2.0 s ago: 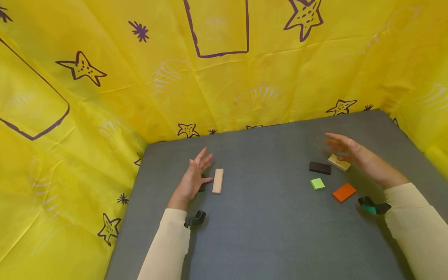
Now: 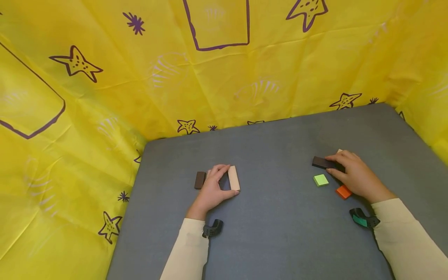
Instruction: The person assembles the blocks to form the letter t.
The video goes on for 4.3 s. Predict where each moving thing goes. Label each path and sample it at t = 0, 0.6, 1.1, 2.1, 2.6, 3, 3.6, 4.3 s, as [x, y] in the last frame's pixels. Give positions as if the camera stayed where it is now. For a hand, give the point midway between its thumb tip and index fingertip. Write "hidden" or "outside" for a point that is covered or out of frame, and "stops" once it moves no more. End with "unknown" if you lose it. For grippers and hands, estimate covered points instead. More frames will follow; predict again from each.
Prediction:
long light wooden block: [234, 178] [245, 181] [254, 180] [265, 180] stops
dark brown block: [323, 163] [321, 160] [306, 158] [278, 162] [272, 161] stops
left hand: [232, 179] [243, 182] [253, 181] [263, 179] [261, 179] [262, 180] [262, 180] [259, 175]
right hand: [326, 166] [324, 162] [308, 161] [279, 163] [274, 161] stops

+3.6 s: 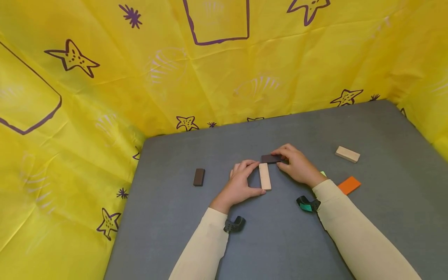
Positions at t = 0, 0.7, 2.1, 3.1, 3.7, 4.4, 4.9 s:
dark brown block: [199, 177] [199, 177] [199, 177] [195, 173] [193, 172] [199, 170] [216, 170]
left hand: [261, 177] [259, 173] [198, 157] [195, 172] [194, 172] [201, 169] [218, 169]

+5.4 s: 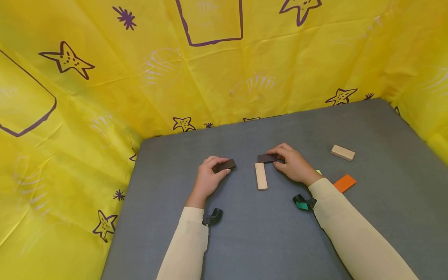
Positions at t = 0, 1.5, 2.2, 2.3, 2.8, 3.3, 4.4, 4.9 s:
dark brown block: [224, 166] [245, 160] [248, 160] [248, 160] [248, 160] [251, 161] [247, 158] [247, 158]
left hand: [227, 165] [247, 159] [250, 159] [251, 159] [251, 160] [256, 164] [260, 171] [260, 171]
right hand: [268, 158] [268, 158] [269, 158] [269, 158] [269, 158] [269, 158] [292, 135] [319, 129]

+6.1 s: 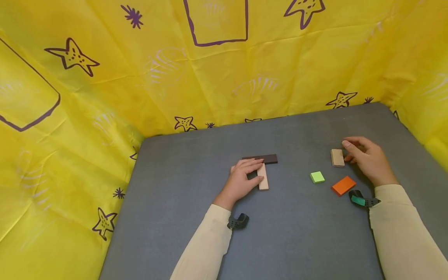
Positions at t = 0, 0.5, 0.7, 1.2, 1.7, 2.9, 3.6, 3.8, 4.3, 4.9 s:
light wooden block: [337, 158] [335, 157] [334, 157] [333, 153] [323, 147] [280, 145] [268, 145] [265, 146] [261, 146] [259, 148]
right hand: [344, 142] [334, 155] [332, 156] [331, 153] [323, 148] [279, 145] [267, 145] [263, 144] stops

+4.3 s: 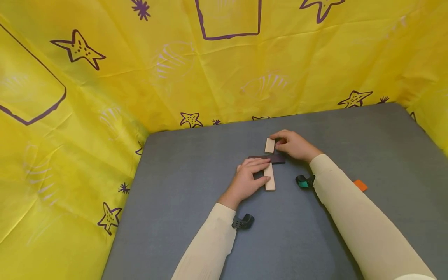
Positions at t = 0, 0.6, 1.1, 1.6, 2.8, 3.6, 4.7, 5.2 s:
right hand: [271, 142] [268, 144] [266, 145] [266, 145] [281, 132] [317, 144] [322, 180] [324, 176]

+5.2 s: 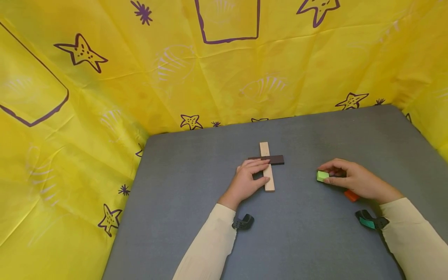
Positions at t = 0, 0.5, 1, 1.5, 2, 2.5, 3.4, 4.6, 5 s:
lime green square block: [323, 177] [318, 174] [304, 182] [288, 189] [280, 197] [278, 197] [274, 197] stops
right hand: [322, 176] [316, 175] [302, 183] [284, 192] [277, 199] [279, 198] [276, 199] [278, 181] [286, 173]

